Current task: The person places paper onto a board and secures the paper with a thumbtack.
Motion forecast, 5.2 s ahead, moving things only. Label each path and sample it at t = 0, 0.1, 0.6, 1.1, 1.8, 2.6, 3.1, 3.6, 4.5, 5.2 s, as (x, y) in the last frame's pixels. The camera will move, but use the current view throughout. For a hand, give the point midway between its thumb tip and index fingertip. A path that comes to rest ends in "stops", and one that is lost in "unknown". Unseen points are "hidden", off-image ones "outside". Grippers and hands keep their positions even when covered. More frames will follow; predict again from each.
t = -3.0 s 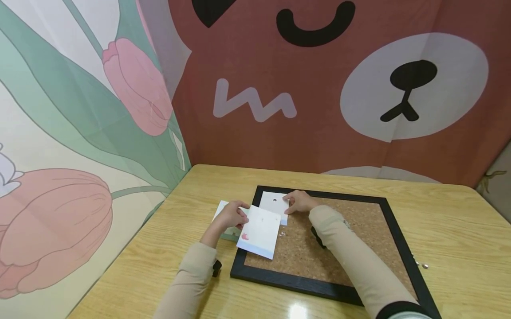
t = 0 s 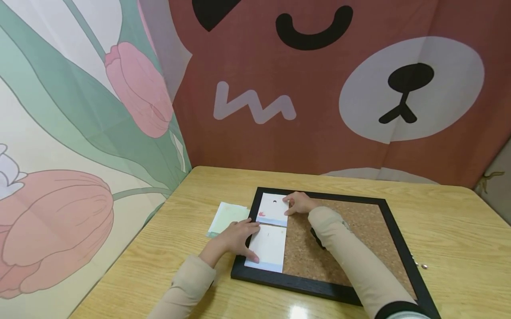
right hand: (285, 207) (285, 207) (285, 207) (286, 204) (294, 204) (310, 205) (322, 208) (336, 209) (364, 215) (395, 225)

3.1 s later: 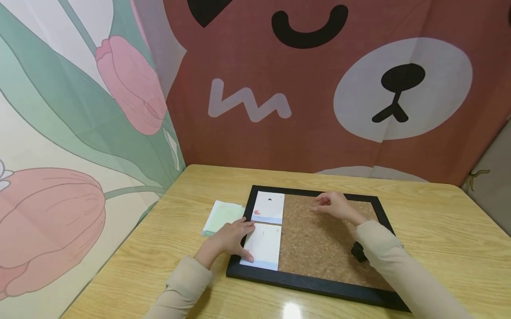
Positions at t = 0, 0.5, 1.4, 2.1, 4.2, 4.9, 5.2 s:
silver thumbtack: hidden hidden hidden hidden (407, 257) (406, 252) (401, 241)
right hand: (317, 205) (330, 207) (357, 212) (388, 221) (410, 254) (410, 250) (406, 243)

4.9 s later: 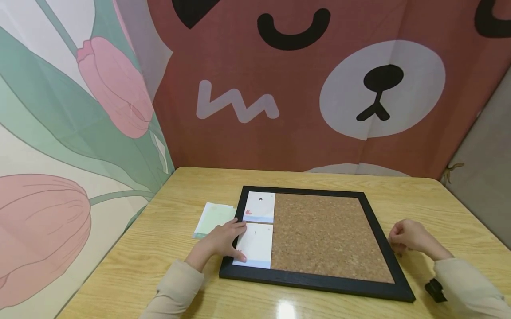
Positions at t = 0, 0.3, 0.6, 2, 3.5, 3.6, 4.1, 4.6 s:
silver thumbtack: (391, 244) (386, 233) (377, 229) (350, 223) (310, 223) (307, 224) (298, 226) (286, 227)
right hand: (395, 241) (391, 235) (381, 232) (354, 226) (311, 226) (309, 227) (301, 226) (289, 229)

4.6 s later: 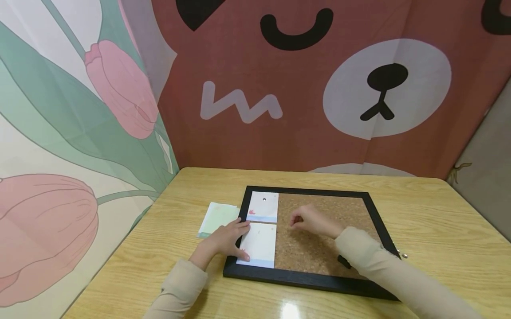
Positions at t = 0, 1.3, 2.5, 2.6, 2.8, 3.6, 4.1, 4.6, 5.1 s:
silver thumbtack: (290, 227) (272, 231) (260, 232) (260, 232) (259, 232) (259, 232) hidden hidden hidden
right hand: (293, 228) (273, 233) (262, 232) stops

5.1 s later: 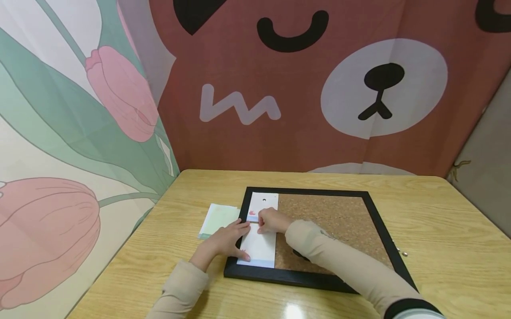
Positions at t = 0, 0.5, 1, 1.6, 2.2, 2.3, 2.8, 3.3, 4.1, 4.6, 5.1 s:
right hand: (261, 231) (265, 234) (271, 239) (275, 243) stops

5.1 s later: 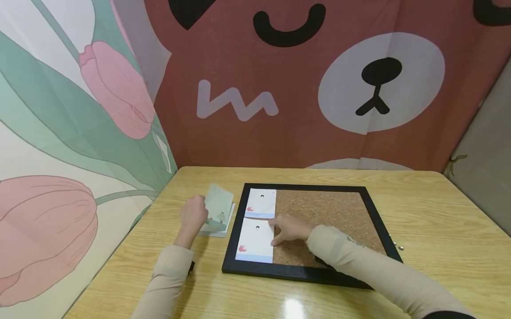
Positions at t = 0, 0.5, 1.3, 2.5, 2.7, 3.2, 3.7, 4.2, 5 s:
green note paper: (217, 208) (222, 204) (240, 208) (266, 221) (269, 222) (276, 228) (279, 236) (286, 242) (289, 242)
left hand: (205, 205) (209, 201) (227, 200) (254, 210) (257, 212) (264, 216) (268, 225) (272, 234) (277, 239)
right hand: (273, 241) (275, 240) (273, 234) (289, 232) (293, 235) (298, 235) (303, 233) (302, 231) (307, 231)

